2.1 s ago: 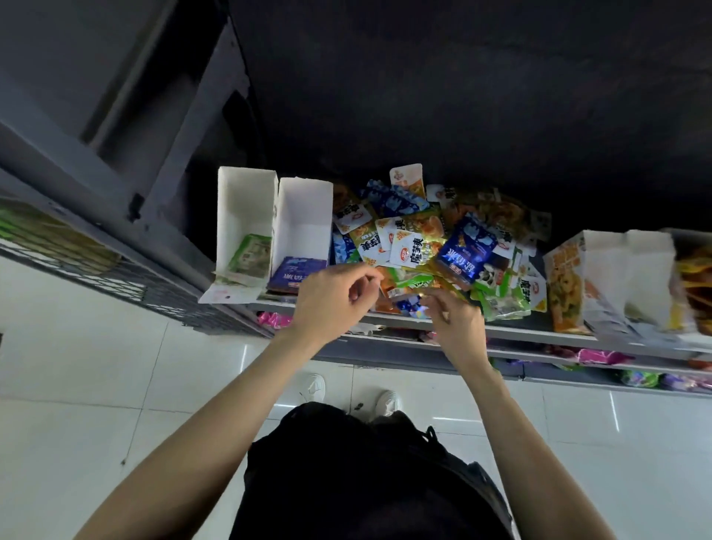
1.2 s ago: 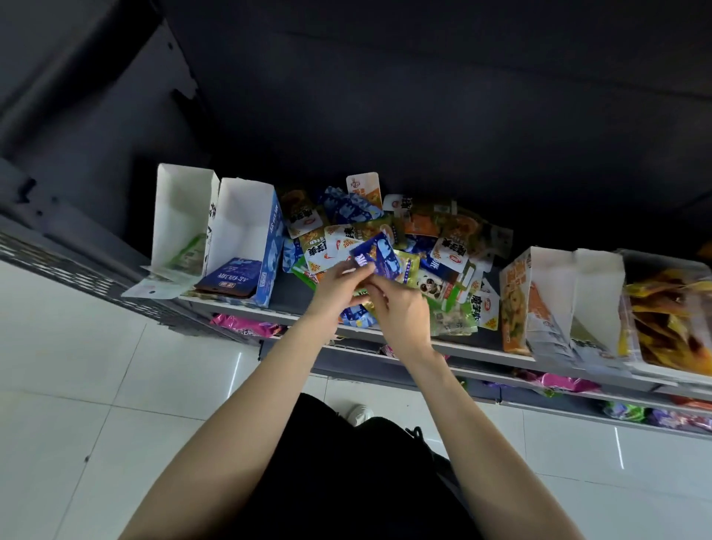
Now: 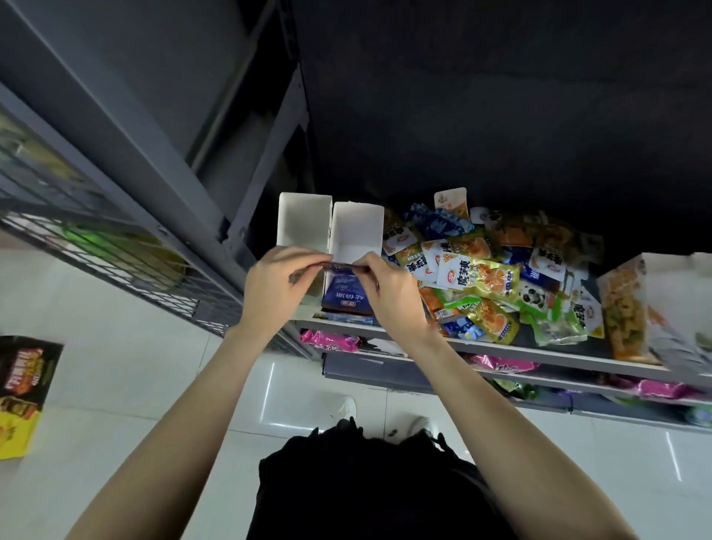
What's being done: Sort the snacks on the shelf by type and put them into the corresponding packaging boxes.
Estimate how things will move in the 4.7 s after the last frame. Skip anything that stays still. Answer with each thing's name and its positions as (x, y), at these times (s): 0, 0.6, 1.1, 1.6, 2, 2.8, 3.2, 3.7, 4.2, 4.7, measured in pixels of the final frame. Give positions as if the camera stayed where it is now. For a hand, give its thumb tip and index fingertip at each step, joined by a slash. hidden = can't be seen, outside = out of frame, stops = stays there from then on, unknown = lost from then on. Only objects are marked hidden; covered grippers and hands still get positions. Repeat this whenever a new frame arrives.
dark blue snack packet: (343, 267) (352, 286) stops
gold and white konjac packet: (397, 234) (397, 234) (395, 235) (417, 265) (420, 269) (468, 337) (575, 363) outside outside outside
left hand: (316, 265)/(325, 255) (335, 297)/(342, 290) (375, 316)/(357, 294) (398, 313)/(402, 296) (431, 296)/(411, 288) (449, 286)/(440, 263) (537, 361)/(546, 337) (684, 346)/(654, 305) (659, 337)/(644, 304) (668, 340)/(655, 323)
right hand: (362, 269)/(361, 266) (378, 299)/(367, 288) (390, 264)/(387, 240) (426, 320)/(425, 292) (446, 325)/(432, 302) (464, 318)/(473, 324) (599, 360)/(607, 363) outside outside outside

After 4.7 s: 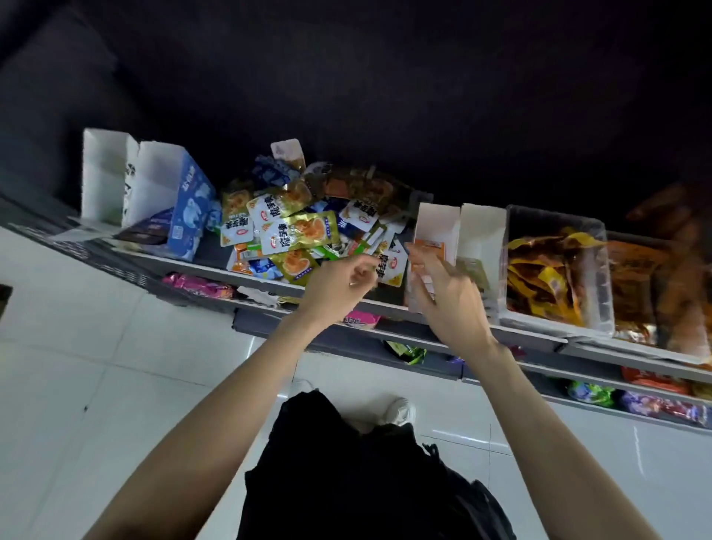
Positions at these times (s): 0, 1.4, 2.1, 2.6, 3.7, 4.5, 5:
gold and white konjac packet: (298, 232) (420, 261) (470, 277) (473, 284) (473, 284) (473, 284) hidden
gold and white konjac packet: (295, 264) (295, 264) (295, 264) (303, 266) (289, 207) (520, 268) (474, 269)
left hand: (377, 272)/(380, 259) (384, 248)/(394, 226) (421, 276)/(416, 246) (310, 255)/(296, 241) (270, 196)/(277, 201) (416, 271)/(405, 248) (417, 282)/(416, 250)
right hand: (414, 277)/(407, 248) (457, 269)/(457, 263) (478, 298)/(463, 286) (356, 279)/(345, 260) (312, 262)/(322, 228) (538, 277)/(527, 288) (478, 291)/(470, 275)

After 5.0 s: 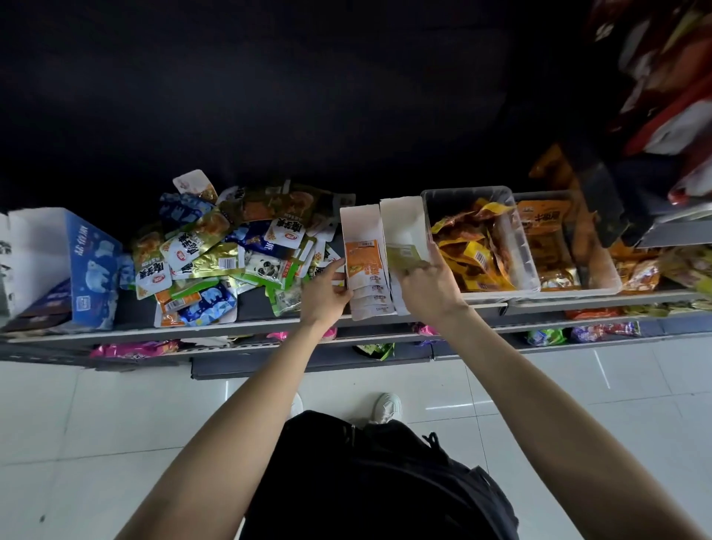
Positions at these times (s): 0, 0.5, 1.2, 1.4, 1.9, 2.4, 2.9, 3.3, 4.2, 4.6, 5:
gold and white konjac packet: (329, 263) (329, 263) (326, 261) (326, 260) (378, 271) (425, 228) (402, 255) stops
green panda snack packet: (286, 297) (286, 297) (286, 297) (286, 297) (286, 297) (286, 297) (286, 297) (290, 298) (325, 311) (270, 293) (158, 328)
left hand: (354, 288)/(345, 256) (302, 288)/(294, 279) (285, 307)/(268, 292) (282, 307)/(267, 294) (325, 257)/(306, 223) (415, 233)/(415, 220) (375, 262)/(383, 239) (282, 289)/(260, 281) (287, 300)/(259, 248) (247, 288)/(251, 278) (137, 306)/(127, 292)
right hand: (413, 281)/(402, 267) (334, 289)/(320, 282) (321, 289)/(320, 255) (319, 277)/(318, 256) (403, 257)/(411, 245) (455, 230)/(445, 219) (428, 275)/(399, 260) (362, 281)/(340, 269) (332, 298)/(312, 267) (316, 258)/(290, 276) (163, 316)/(150, 296)

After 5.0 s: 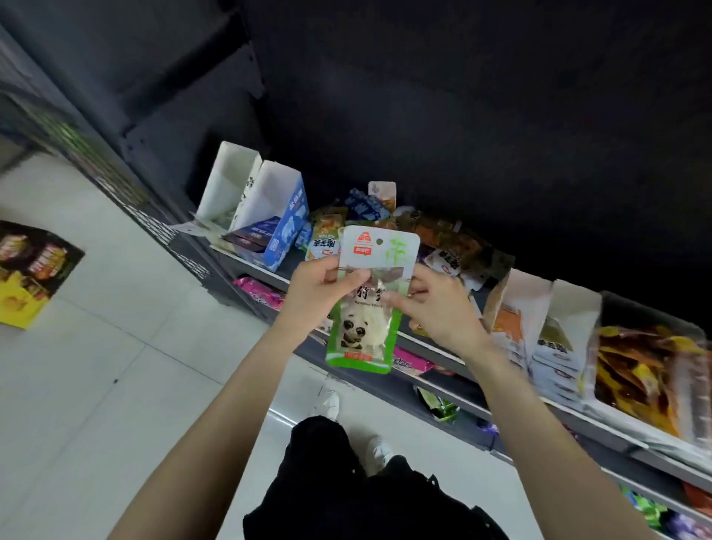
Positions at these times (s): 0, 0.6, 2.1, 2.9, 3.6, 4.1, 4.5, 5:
green panda snack packet: (370, 298) (245, 172) (226, 211) stops
gold and white konjac packet: (326, 232) hidden (321, 227) (272, 219) (302, 294) (606, 399) (575, 349) (568, 342)
left hand: (366, 275)/(371, 262) (178, 239)/(195, 219) (267, 253)/(274, 229) (274, 228)/(273, 230) (305, 292)/(318, 275) (477, 333)/(475, 320) (505, 338)/(493, 307) (460, 319)/(441, 309)
right hand: (381, 292)/(379, 272) (251, 181)/(258, 177) (314, 266)/(322, 236) (298, 229)/(297, 221) (323, 302)/(337, 320) (617, 436)/(611, 433) (589, 366)/(570, 333) (544, 365)/(534, 344)

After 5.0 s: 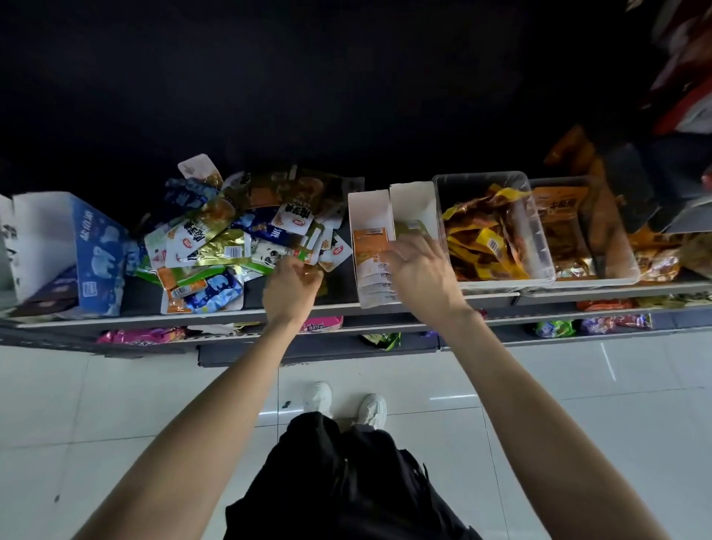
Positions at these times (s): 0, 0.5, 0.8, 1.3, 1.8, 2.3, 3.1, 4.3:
gold and white konjac packet: (314, 278) (309, 278) (304, 282) (302, 311) (411, 237) (411, 239) (415, 244) (415, 244)
green panda snack packet: (274, 256) (274, 256) (274, 256) (274, 256) (274, 256) (274, 256) (275, 260) outside
left hand: (323, 268)/(302, 267) (301, 286)/(279, 280) (299, 284)/(297, 290) (265, 338)/(273, 305) (339, 233)/(332, 197) (361, 273)/(356, 242) (247, 272)/(242, 263) outside
right hand: (405, 274)/(390, 258) (321, 299)/(320, 279) (310, 285)/(309, 278) (309, 290)/(328, 280) (432, 259)/(436, 244) (423, 257)/(417, 245) (288, 276)/(306, 263) outside

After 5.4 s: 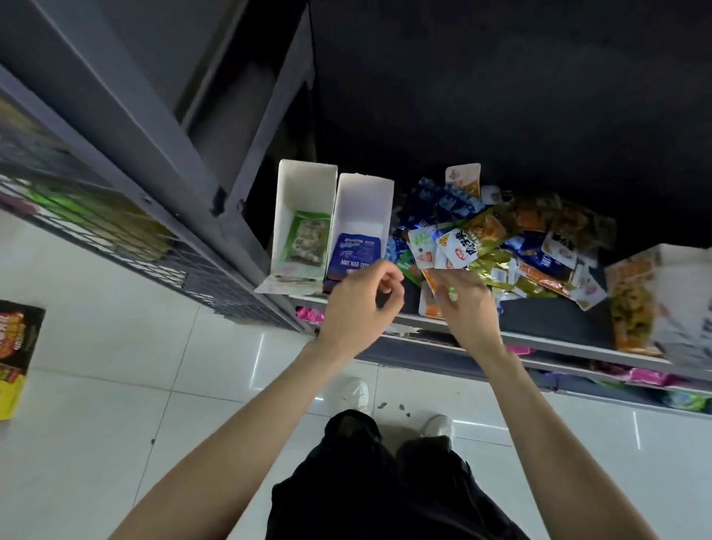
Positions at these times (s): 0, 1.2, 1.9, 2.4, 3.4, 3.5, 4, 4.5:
gold and white konjac packet: (469, 239) (472, 278) (671, 366) outside outside stops
gold and white konjac packet: (493, 268) (493, 268) (493, 268) (493, 268) (493, 268) (493, 268) (472, 270) (593, 284)
left hand: (397, 287)/(397, 278) (459, 268)/(446, 254) (685, 354)/(682, 320) (669, 324)/(638, 291) (568, 316)/(565, 303) (498, 311)/(488, 297) (447, 295)/(439, 284) (568, 310)/(559, 291)
right hand: (440, 285)/(431, 270) (484, 286)/(493, 253) (703, 366)/outside outside (624, 341)/(604, 331) (574, 328)/(556, 315) (485, 286)/(474, 262) (606, 298)/(629, 274)

